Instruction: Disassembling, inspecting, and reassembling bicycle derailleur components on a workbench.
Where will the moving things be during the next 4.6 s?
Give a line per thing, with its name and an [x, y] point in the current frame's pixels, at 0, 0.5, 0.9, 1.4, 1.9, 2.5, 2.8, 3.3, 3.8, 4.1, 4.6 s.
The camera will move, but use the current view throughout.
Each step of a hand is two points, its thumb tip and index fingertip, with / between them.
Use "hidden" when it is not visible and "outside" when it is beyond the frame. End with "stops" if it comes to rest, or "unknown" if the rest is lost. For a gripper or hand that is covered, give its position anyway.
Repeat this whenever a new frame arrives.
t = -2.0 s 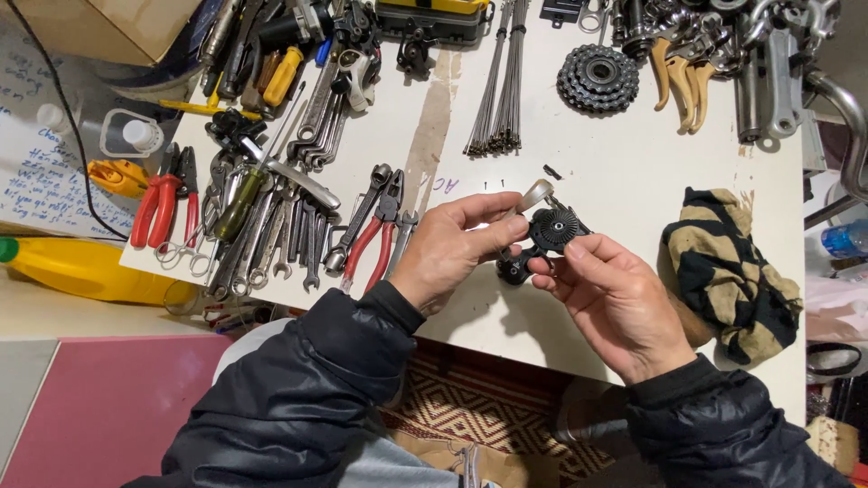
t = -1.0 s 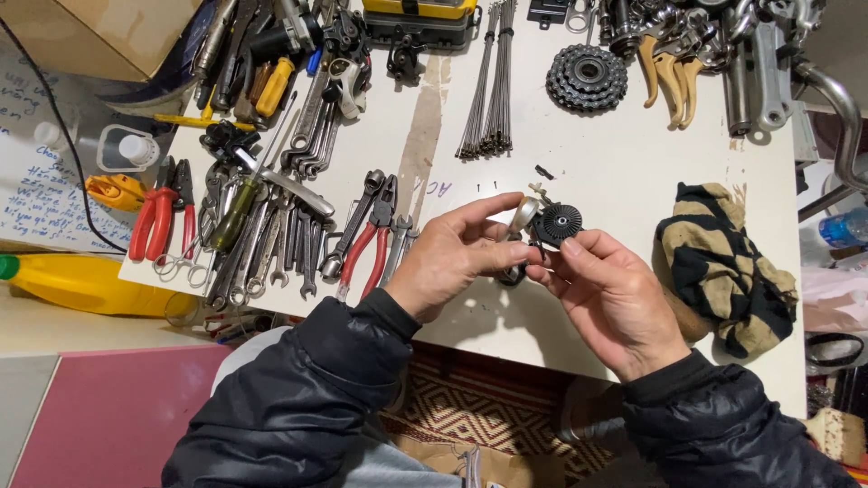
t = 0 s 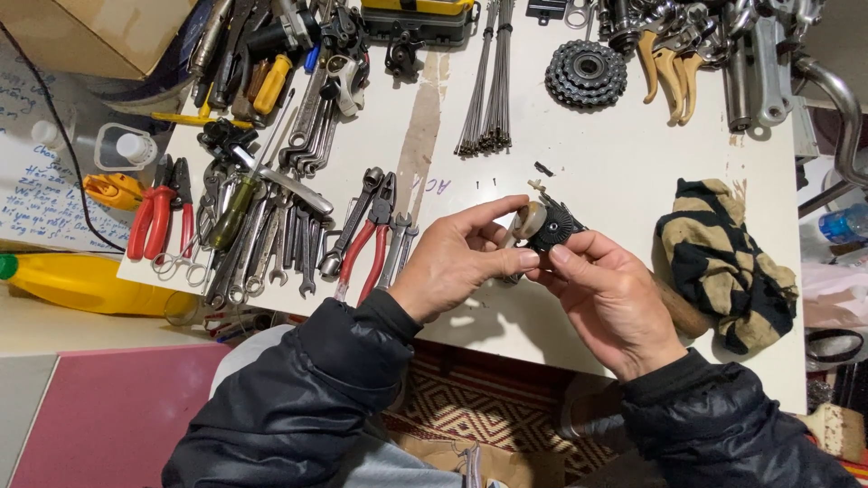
left hand: [532, 260]/[516, 201] [537, 252]/[522, 201] [523, 241]/[523, 204] [524, 241]/[528, 205] [529, 252]/[527, 211] [532, 255]/[531, 213] [535, 256]/[534, 212] [524, 256]/[528, 210] [523, 248]/[525, 211] [521, 246]/[518, 212] [519, 248]/[515, 211]
right hand: [556, 252]/[553, 246] [555, 254]/[559, 207] [552, 257]/[560, 211] [549, 257]/[561, 211] [546, 259]/[560, 212] [551, 262]/[560, 216] [548, 260]/[556, 212] [547, 258]/[557, 212] [548, 261]/[562, 214] [543, 263]/[559, 214] [537, 263]/[557, 212]

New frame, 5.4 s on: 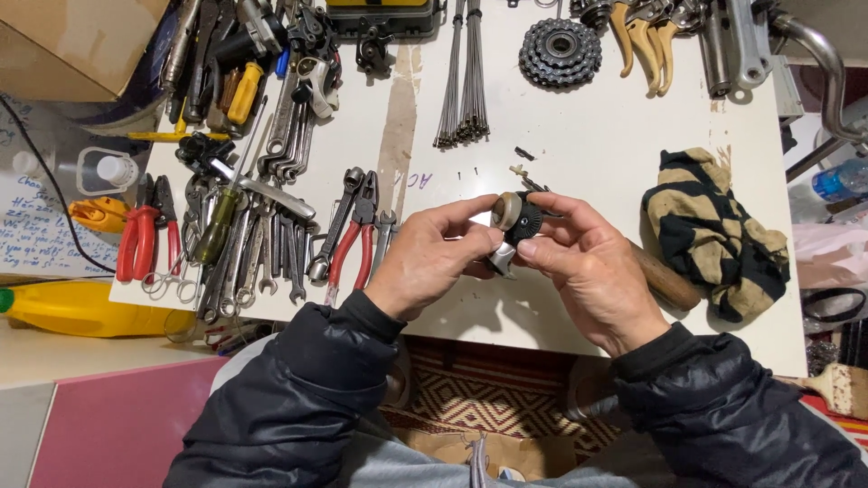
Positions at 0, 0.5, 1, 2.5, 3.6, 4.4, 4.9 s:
left hand: [498, 236]/[493, 201] [500, 237]/[493, 201] [508, 241]/[501, 197] [519, 259]/[504, 220] [514, 251]/[531, 208] [494, 212]/[516, 205] [495, 210]/[517, 210]
right hand: [524, 251]/[538, 198] [514, 249]/[532, 192] [522, 246]/[530, 191] [529, 230]/[524, 200] [531, 257]/[530, 186] stops

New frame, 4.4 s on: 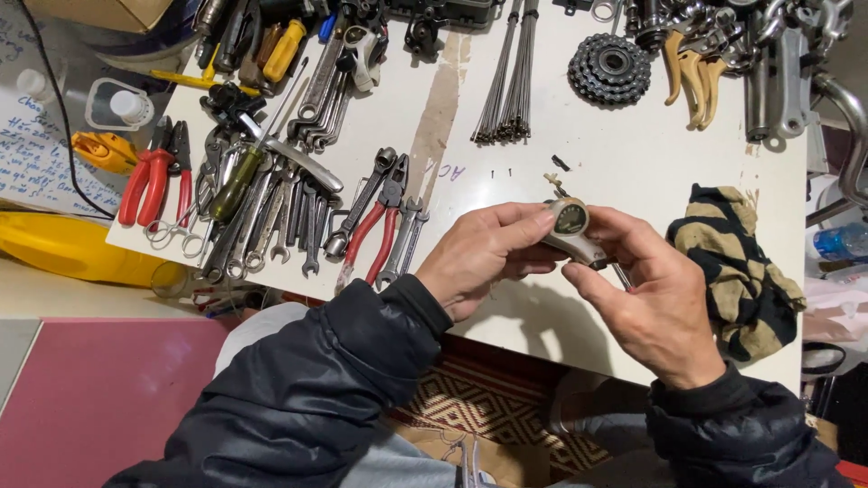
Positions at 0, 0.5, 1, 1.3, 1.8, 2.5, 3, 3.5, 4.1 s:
black shifter lever with round hub: hidden hidden hidden hidden hidden hidden hidden [604, 247] [610, 230]
left hand: [550, 217]/[567, 213] [550, 215]/[566, 219] [547, 217]/[565, 215] [548, 216]/[565, 213] [549, 217]/[566, 214] [540, 192]/[557, 190] [553, 196]/[575, 184] [564, 203]/[587, 183] [573, 218]/[580, 197]
right hand: [569, 270]/[582, 209] [573, 265]/[590, 209] [575, 266]/[589, 210] [572, 264]/[588, 210] [571, 262]/[590, 208] [566, 268]/[580, 211] [581, 258]/[591, 220] [605, 261]/[596, 230] [608, 243]/[590, 232]

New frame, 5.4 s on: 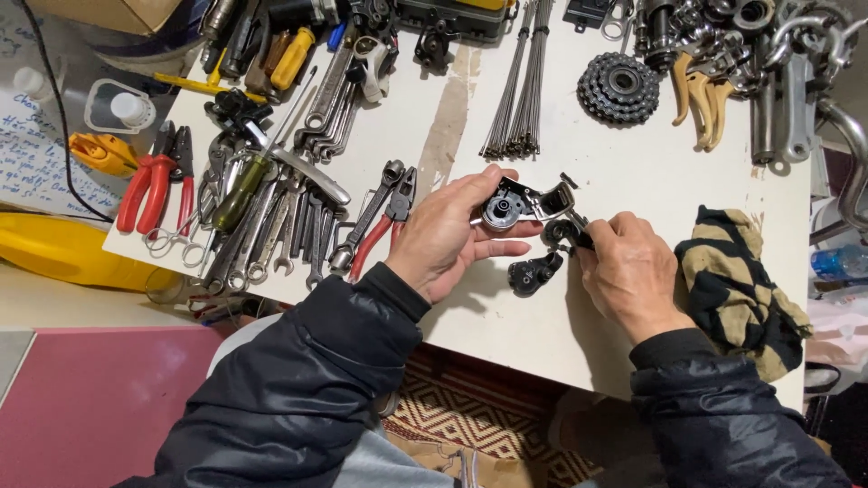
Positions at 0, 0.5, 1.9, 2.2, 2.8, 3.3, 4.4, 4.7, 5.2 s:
silver and black bicycle shifter body: [515, 206] [511, 204] [597, 207] [606, 209] [608, 201] [610, 199] [598, 212] [612, 220] [563, 190]
black shifter lever with round hub: [568, 235] [587, 232] [637, 240] [643, 238] [631, 237] [628, 242] [608, 257] [624, 261] [577, 235]
left hand: [497, 169]/[521, 173] [489, 167]/[510, 173] [570, 196]/[577, 181] [582, 203]/[592, 183] [584, 202]/[594, 168] [587, 201]/[596, 166] [594, 212]/[602, 185] [603, 203]/[624, 189] [565, 191]/[567, 149]
right hand: [585, 248]/[599, 235] [597, 252]/[605, 249] [625, 253]/[642, 256] [621, 247]/[645, 253] [618, 248]/[631, 251] [615, 249]/[641, 221] [596, 253]/[606, 226] [603, 258]/[624, 229] [623, 250]/[634, 206]

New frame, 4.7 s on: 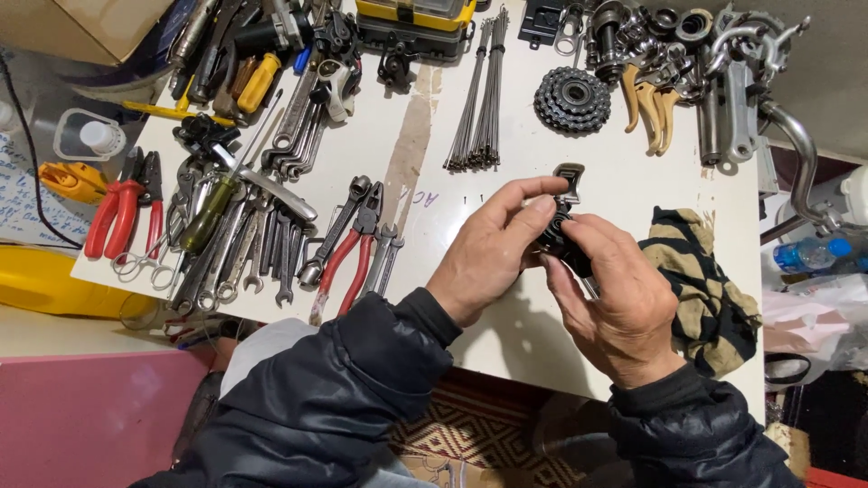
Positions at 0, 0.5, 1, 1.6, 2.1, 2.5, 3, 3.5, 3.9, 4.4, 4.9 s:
silver and black bicycle shifter body: [557, 217] [513, 192] [476, 174] [480, 183] [513, 206] [529, 222] [536, 241] [518, 252] [530, 247] [537, 243] [535, 239]
black shifter lever with round hub: [571, 255] [529, 234] [492, 218] [497, 227] [528, 250] [557, 255] [564, 255] [570, 256] stops
left hand: [547, 201]/[569, 188] [513, 192]/[515, 153] [469, 170]/[467, 145] [477, 183]/[475, 153] [510, 204]/[521, 172] [537, 246]/[546, 193] [536, 231]/[551, 238] [527, 233]/[522, 247] [531, 224]/[525, 237] [536, 226]/[529, 237] [526, 220]/[526, 230]
right hand: [553, 253]/[568, 225] [569, 244]/[578, 203] [540, 270]/[527, 250] [540, 228]/[528, 214] [506, 258]/[522, 214] [539, 247]/[550, 212] [561, 256]/[537, 239] [536, 255]/[529, 254] [546, 260]/[560, 226] [548, 256]/[562, 223] [551, 254]/[558, 228]

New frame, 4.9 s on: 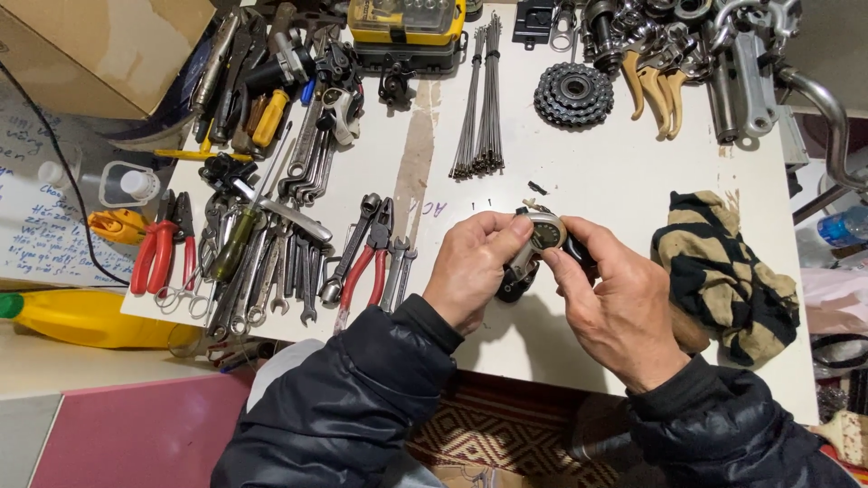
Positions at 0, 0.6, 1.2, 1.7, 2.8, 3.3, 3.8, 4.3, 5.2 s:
silver and black bicycle shifter body: [537, 237] [542, 242] [540, 252] [536, 250] [533, 248] [536, 248] [538, 250] [551, 242] [549, 221]
left hand: [526, 219]/[529, 229] [545, 222]/[544, 239] [542, 222]/[550, 239] [536, 225]/[545, 242] [531, 221]/[543, 238] [534, 223]/[545, 240] [538, 226]/[546, 246] [548, 254]/[560, 228] [545, 238]/[541, 192]
right hand: [553, 250]/[558, 224] [558, 253]/[557, 226] [559, 262]/[555, 227] [554, 262]/[561, 224] [552, 259]/[563, 230] [552, 263]/[564, 234] [554, 263]/[561, 234] [564, 264]/[567, 225] [563, 244]/[561, 239]

